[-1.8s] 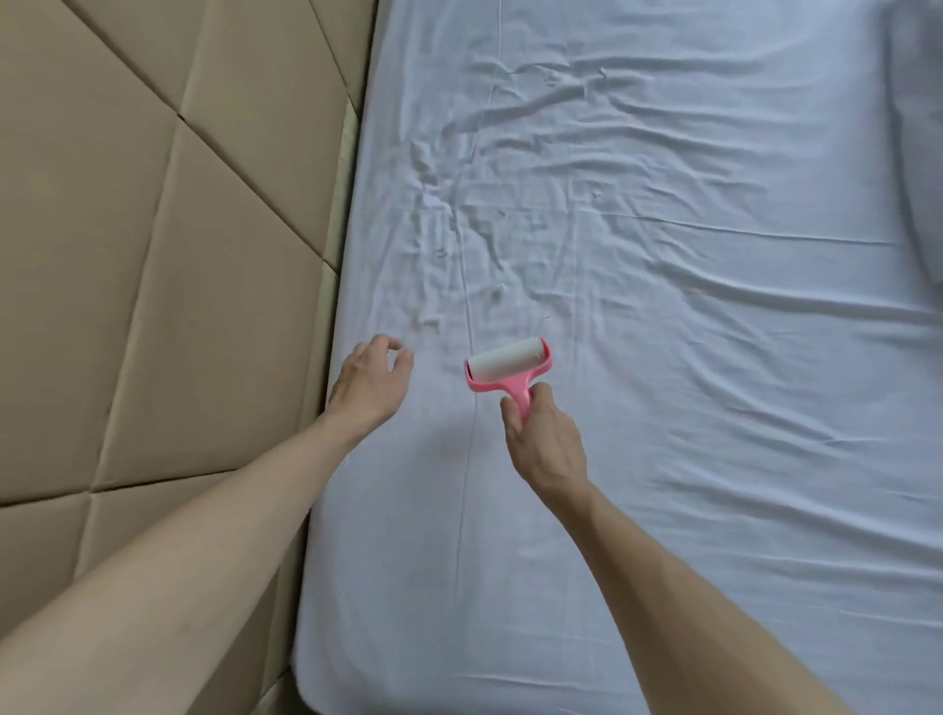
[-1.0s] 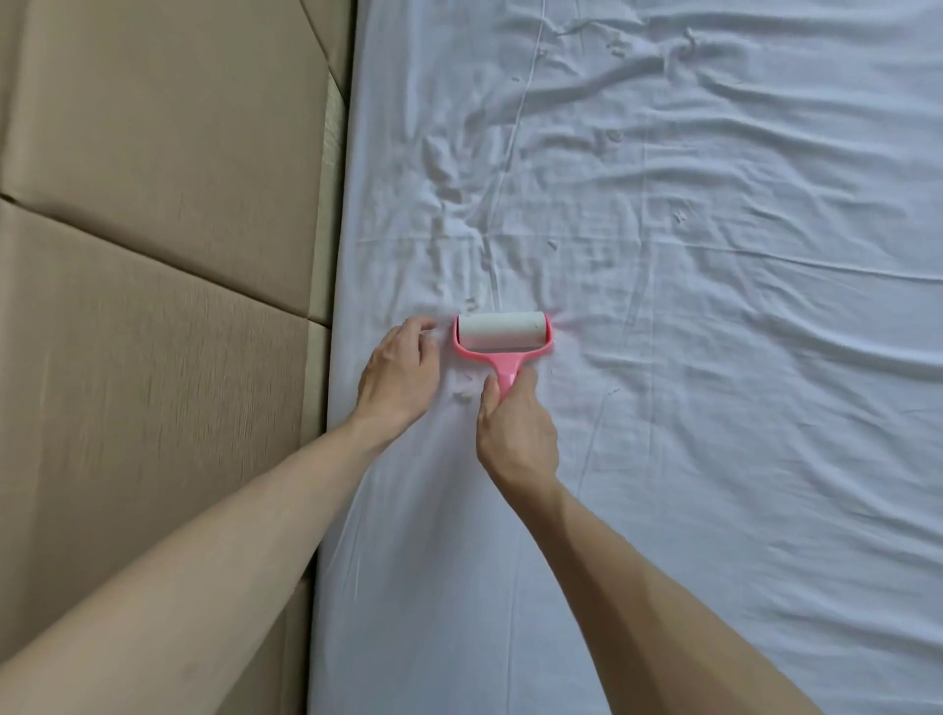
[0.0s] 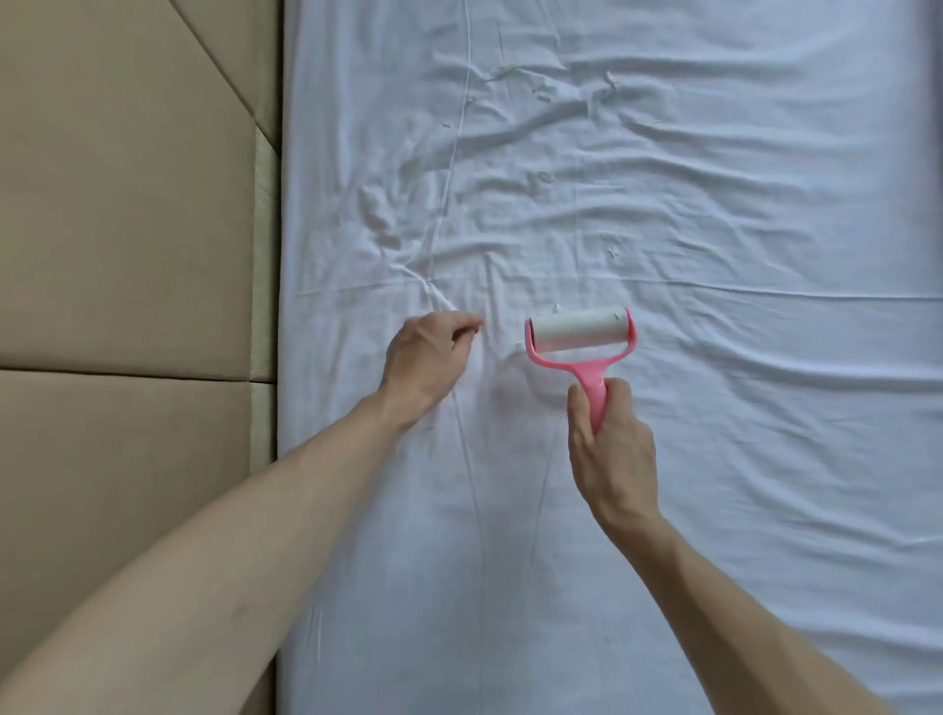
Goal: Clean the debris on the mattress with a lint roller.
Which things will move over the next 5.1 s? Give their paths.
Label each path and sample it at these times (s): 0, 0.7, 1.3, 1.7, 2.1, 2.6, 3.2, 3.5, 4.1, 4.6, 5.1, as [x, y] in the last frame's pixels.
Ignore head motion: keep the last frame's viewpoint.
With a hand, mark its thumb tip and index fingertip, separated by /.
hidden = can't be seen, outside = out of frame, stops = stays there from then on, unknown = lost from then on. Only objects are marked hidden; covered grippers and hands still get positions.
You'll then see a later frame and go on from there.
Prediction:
pink lint roller: [582, 342] [482, 266] [456, 86] [504, 73] [549, 91] [542, 150] [488, 90] [522, 190] [578, 161] [588, 57] [607, 197]
left hand: [470, 331]/[480, 320] [408, 219]/[392, 189] [389, 202]/[375, 158] stops
right hand: [577, 388]/[591, 410] [486, 301]/[499, 309] [470, 119]/[488, 101] [526, 74]/[539, 63] [577, 81]/[589, 70] [574, 143]/[579, 155] [511, 99]/[503, 112] [545, 214]/[542, 217] [601, 182]/[585, 168] [611, 66]/[605, 68] [615, 221]/[610, 220]

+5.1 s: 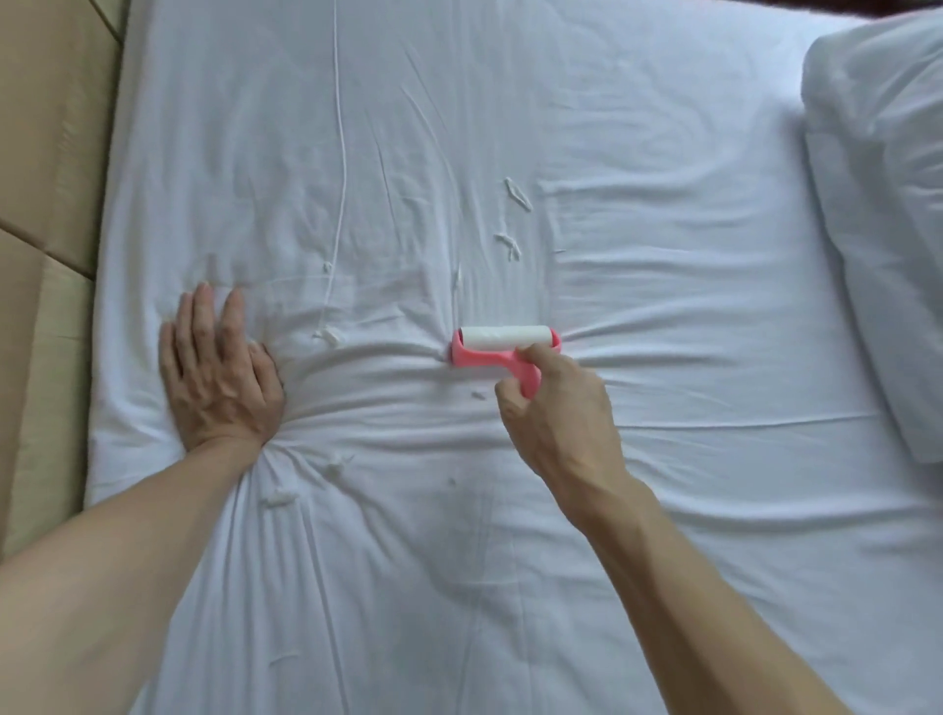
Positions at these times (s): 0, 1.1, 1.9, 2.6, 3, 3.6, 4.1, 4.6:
pink lint roller: [507, 346] [496, 193] [507, 350] [548, 292] [550, 291] [547, 293] [550, 292] [625, 281]
left hand: [242, 344]/[224, 291] [246, 343]/[223, 288] [243, 341]/[223, 290] [363, 341]/[333, 298] [409, 265]/[416, 249] [498, 231]/[508, 283] [565, 215]/[564, 235] [575, 427]/[559, 436]
right hand: [518, 377]/[514, 371] [518, 208]/[513, 209] [520, 401]/[528, 352] [563, 355]/[581, 308] [564, 353]/[584, 307] [561, 356]/[582, 311] [562, 354]/[580, 311] [659, 351]/[667, 296]

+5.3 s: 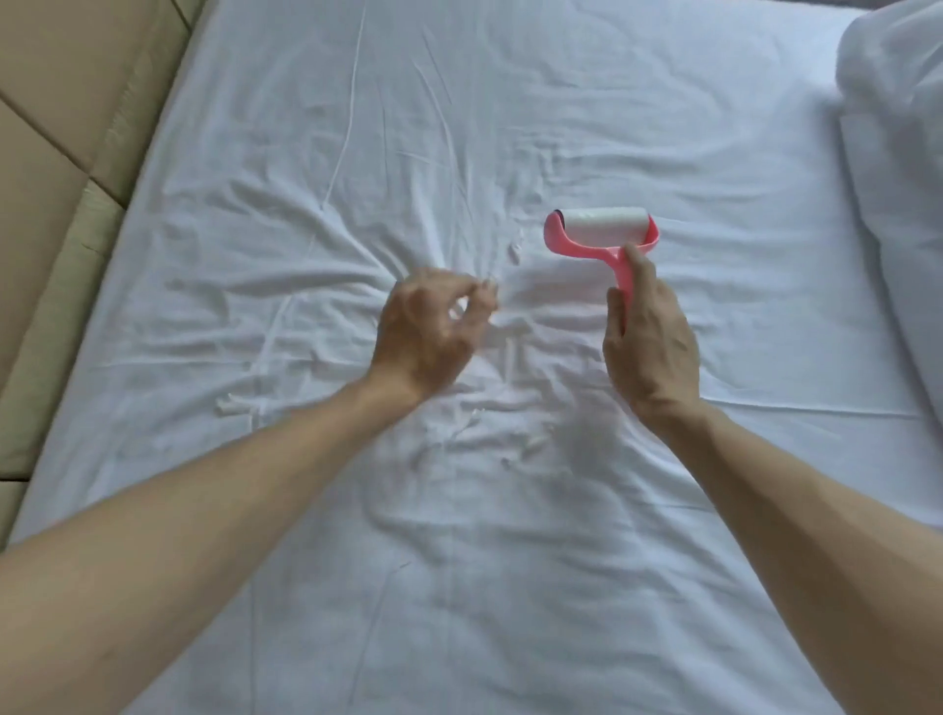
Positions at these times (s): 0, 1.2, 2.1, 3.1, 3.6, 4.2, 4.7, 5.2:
pink lint roller: [603, 237] [609, 236] [527, 317] [633, 526] [632, 637] [576, 671] outside [611, 597]
left hand: [487, 282]/[480, 307] [553, 389]/[551, 396] [343, 386]/[315, 361] outside/[647, 697] [347, 599]/[295, 546] outside/[240, 672] outside/[372, 614] [406, 680]/[376, 598]
right hand: [621, 295]/[628, 246] [613, 303]/[634, 258] [565, 385]/[554, 325] [686, 601]/[658, 533] outside/[664, 642] outside/[602, 672] outside [634, 655]/[629, 610]

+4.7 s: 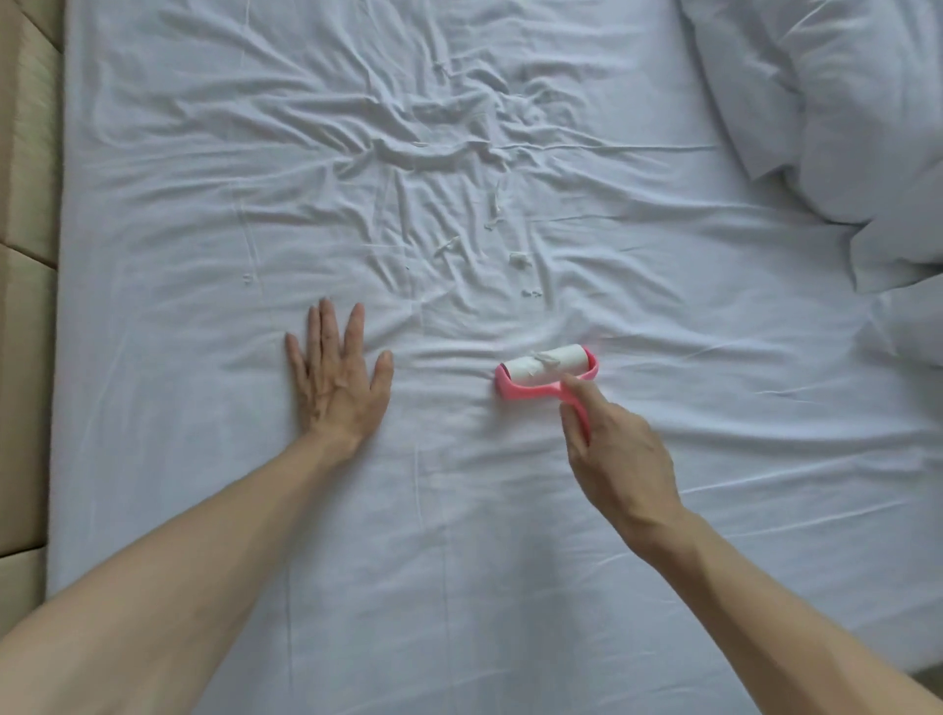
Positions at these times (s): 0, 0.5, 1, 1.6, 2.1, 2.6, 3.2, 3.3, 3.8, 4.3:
pink lint roller: [547, 373] [507, 247] [489, 196] [492, 160] [294, 517] outside outside outside outside outside
left hand: [383, 355]/[351, 309] [384, 346]/[351, 295] [385, 349]/[352, 301] [383, 342]/[350, 308] [106, 581]/[207, 530] outside outside outside outside outside
right hand: [569, 403]/[559, 373] [524, 274]/[520, 255] [503, 229]/[506, 208] [515, 210]/[511, 169] [394, 511]/[340, 485] outside outside outside outside outside

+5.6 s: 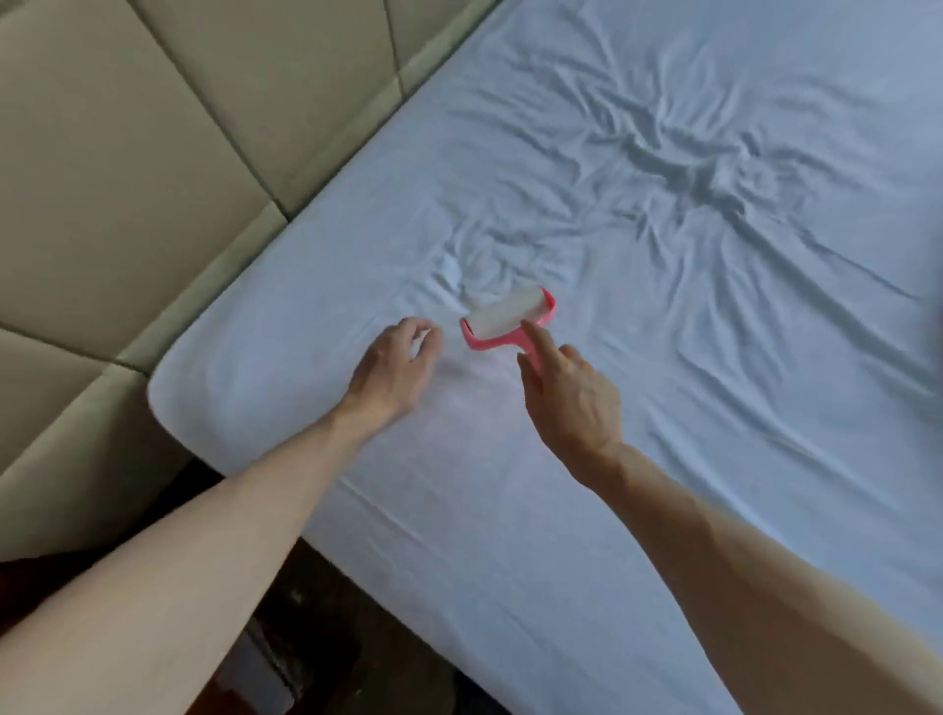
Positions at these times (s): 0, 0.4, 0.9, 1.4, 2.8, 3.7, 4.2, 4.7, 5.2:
pink lint roller: [510, 321] [707, 323] [680, 223] [698, 159] [642, 188] [665, 115] [693, 194] [691, 172] [696, 140]
left hand: [441, 331]/[435, 334] [576, 295]/[560, 281] [605, 174]/[602, 148] [594, 182]/[606, 151] stops
right hand: [522, 358]/[527, 315] [706, 361]/[720, 329] [670, 249]/[697, 229] [688, 183]/[712, 163] [622, 219]/[646, 199] [659, 140]/[679, 119] [678, 232]/[703, 205] [681, 198]/[703, 177] [688, 168]/[708, 143]

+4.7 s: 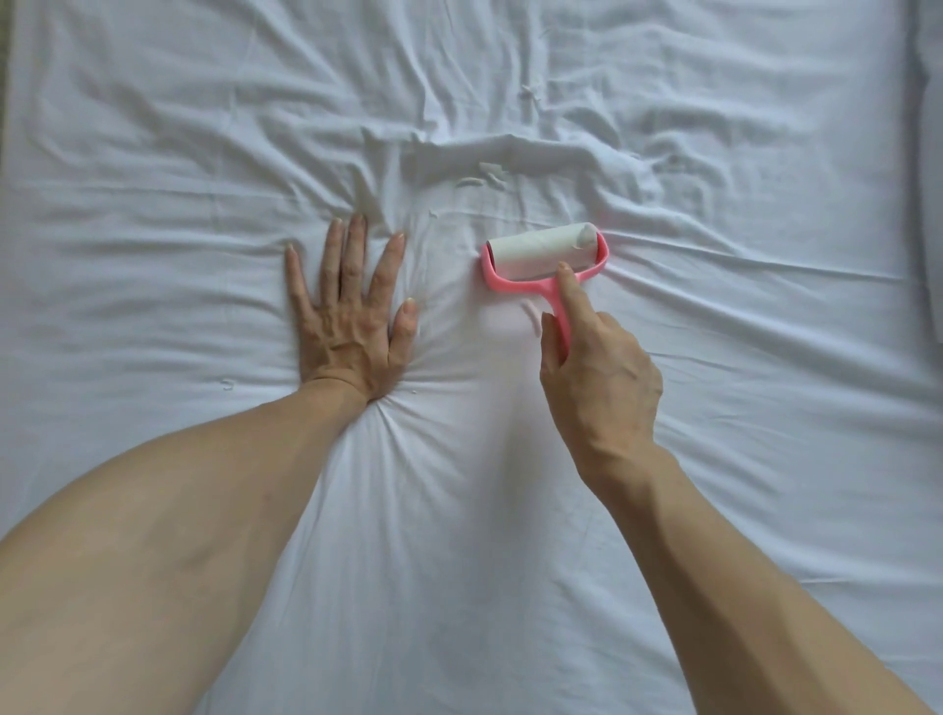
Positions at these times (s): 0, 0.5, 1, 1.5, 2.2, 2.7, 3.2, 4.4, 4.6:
pink lint roller: [545, 259] [525, 190] [516, 142] [492, 278] outside outside outside outside outside
left hand: [404, 301]/[389, 235] [405, 303]/[389, 236] [408, 303]/[392, 237] [348, 269]/[339, 225] outside outside outside outside outside
right hand: [551, 317]/[567, 259] [536, 248]/[547, 185] [530, 194]/[541, 133] [525, 366]/[526, 292] outside outside outside outside outside

